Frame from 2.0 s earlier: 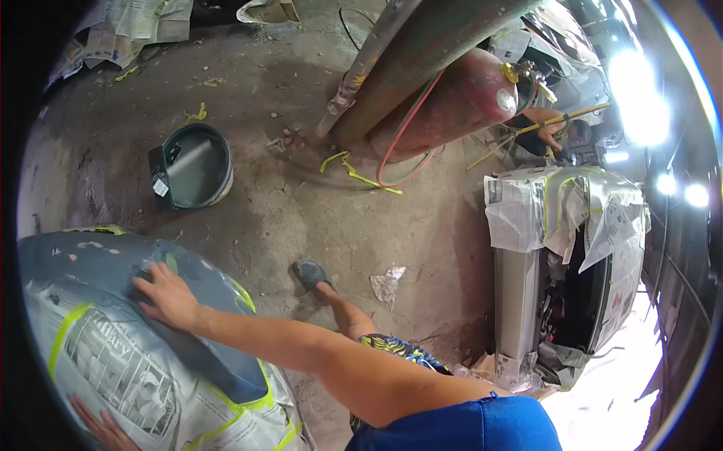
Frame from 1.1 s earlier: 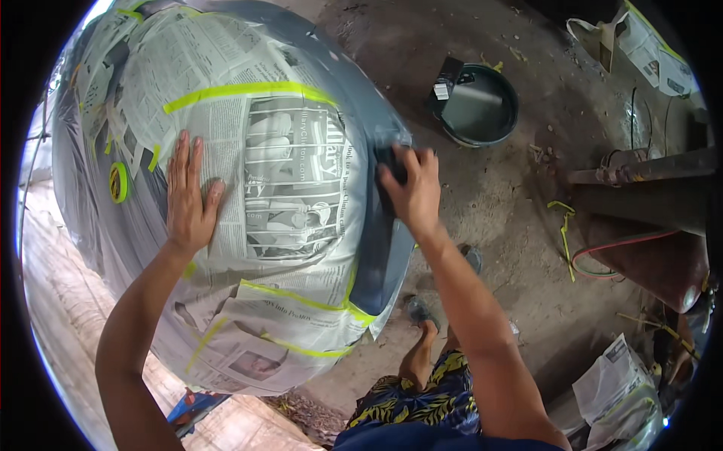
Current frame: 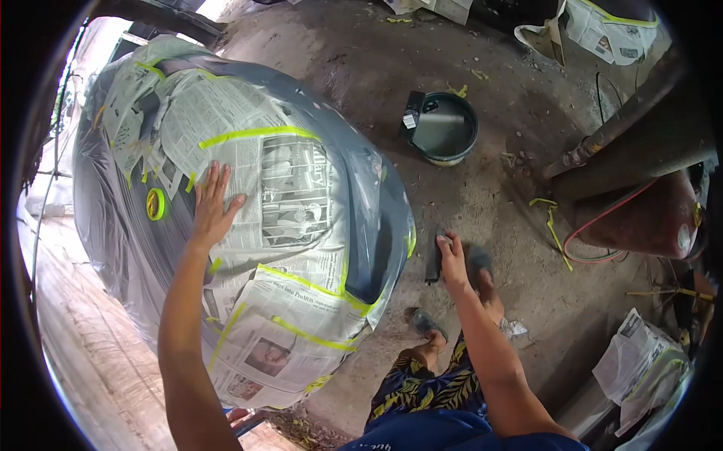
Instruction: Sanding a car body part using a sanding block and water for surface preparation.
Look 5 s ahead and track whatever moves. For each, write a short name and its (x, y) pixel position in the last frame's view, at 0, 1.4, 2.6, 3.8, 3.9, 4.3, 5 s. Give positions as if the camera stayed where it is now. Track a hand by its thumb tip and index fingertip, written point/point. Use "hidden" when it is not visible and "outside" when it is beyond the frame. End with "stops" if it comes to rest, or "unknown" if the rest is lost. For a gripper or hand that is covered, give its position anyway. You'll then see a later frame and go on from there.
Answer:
black sanding block: (434, 257) (501, 210) (489, 142) (482, 162) (484, 181) (494, 213) (483, 146)
blue cloth: hidden hidden (471, 156) (392, 162) (348, 172) (374, 246) (450, 126)
left hand: (237, 199)/(227, 169) (442, 225)/(435, 209) (457, 123)/(466, 121) (413, 123)/(397, 122) (372, 135)/(359, 128) (382, 243)/(383, 230) (423, 136)/(394, 119)
right hand: (439, 239)/(440, 232) (502, 193)/(496, 197) (490, 125)/(484, 126) (478, 147)/(477, 151) (479, 169)/(478, 171) (488, 197)/(486, 193) (483, 132)/(478, 133)

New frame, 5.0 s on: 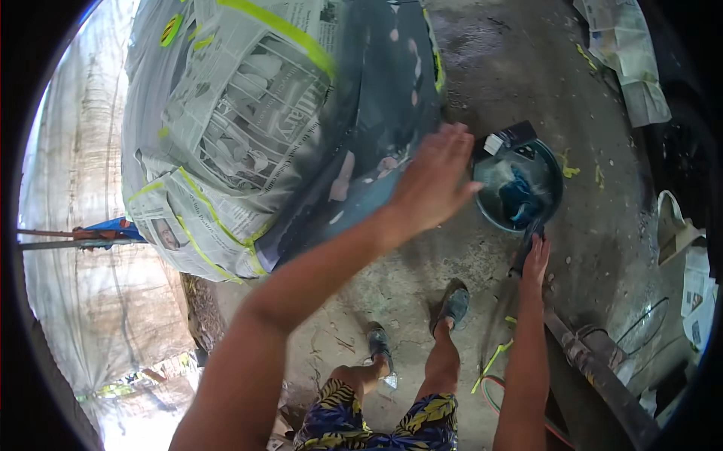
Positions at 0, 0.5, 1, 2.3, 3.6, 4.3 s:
black sanding block: (528, 246) (514, 259) (499, 275) (430, 231) (442, 227) (393, 222)
left hand: (476, 187)/(466, 135) (312, 261)/(318, 227) (304, 259)/(311, 240) (280, 235)/(277, 230) (241, 310)/(241, 310) (276, 282)/(270, 273)
right hand: (542, 236)/(538, 229) (503, 206)/(513, 202) (511, 268)/(498, 265) (429, 224)/(440, 212) (439, 215)/(449, 202) (394, 225)/(413, 199)

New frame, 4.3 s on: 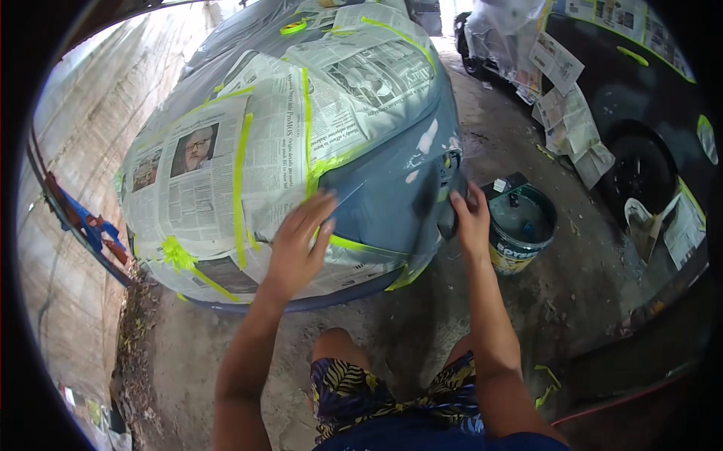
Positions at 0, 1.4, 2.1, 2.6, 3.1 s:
black sanding block: (450, 205) (449, 129) (450, 137) (470, 127) (470, 125)
left hand: (331, 226)/(335, 204) (373, 184)/(383, 160) (344, 198)/(352, 172) (248, 413)/(249, 400) (161, 376)/(186, 388)
right hand: (457, 195)/(466, 183) (442, 118)/(458, 111) (444, 121)/(459, 111) (459, 114)/(466, 106) (463, 111)/(473, 102)

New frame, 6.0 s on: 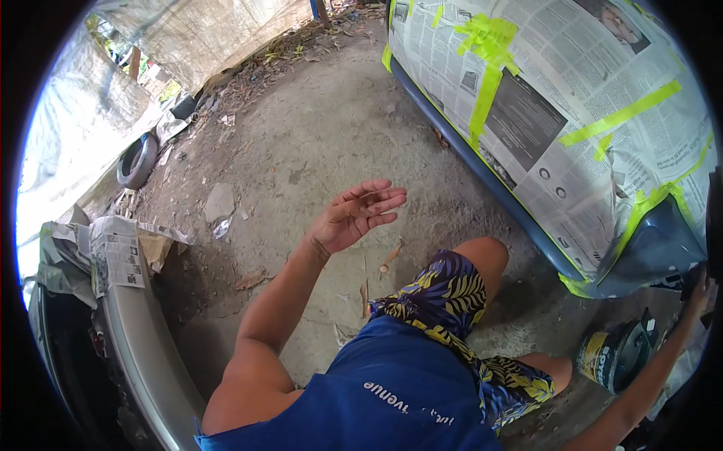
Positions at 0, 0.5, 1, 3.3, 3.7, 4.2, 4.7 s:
black sanding block: (694, 282) (692, 282) (690, 282) (694, 290) (690, 274) (681, 305) (693, 278)
left hand: (365, 211)/(389, 181) (346, 187)/(371, 185) (355, 184)/(387, 183) (340, 303)/(338, 312) (359, 179)/(358, 170) unknown

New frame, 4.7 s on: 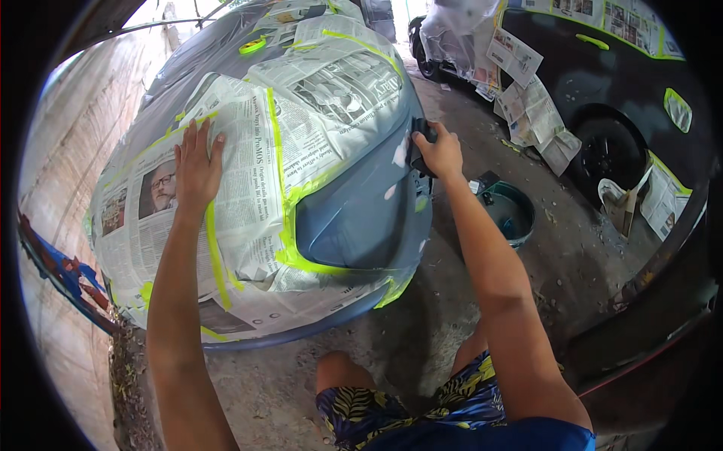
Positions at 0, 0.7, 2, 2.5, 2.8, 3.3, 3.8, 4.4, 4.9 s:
black sanding block: (420, 147) (420, 141) (419, 132) (412, 167) (407, 158) (418, 138) (400, 173) (401, 178) (420, 149)
right hand: (415, 137)/(432, 124) (409, 134)/(424, 123) (414, 127)/(429, 117) (406, 154)/(424, 138) (405, 147)/(423, 133) (412, 136)/(429, 128) (397, 163)/(415, 148) (400, 170)/(420, 150) (411, 145)/(428, 131)

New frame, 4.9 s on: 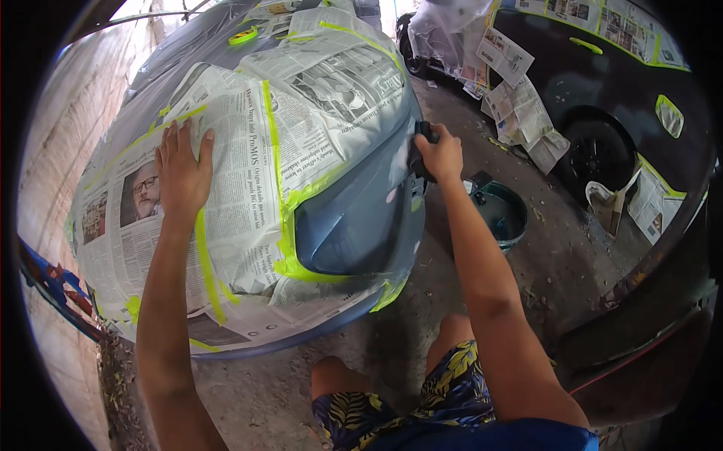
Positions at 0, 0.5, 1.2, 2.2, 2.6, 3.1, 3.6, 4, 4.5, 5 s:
black sanding block: (420, 150) (408, 156) (429, 134) (418, 155) (413, 160) (418, 147) (489, 188) (481, 184) (472, 179) (468, 182)
right hand: (411, 145)/(429, 132) (409, 136)/(427, 123) (417, 127)/(433, 116) (415, 144)/(430, 130) (408, 145)/(426, 133) (414, 135)/(430, 124) (487, 174)/(497, 169) (477, 228)/(482, 227) (469, 189)/(473, 175) (464, 189)/(467, 176)

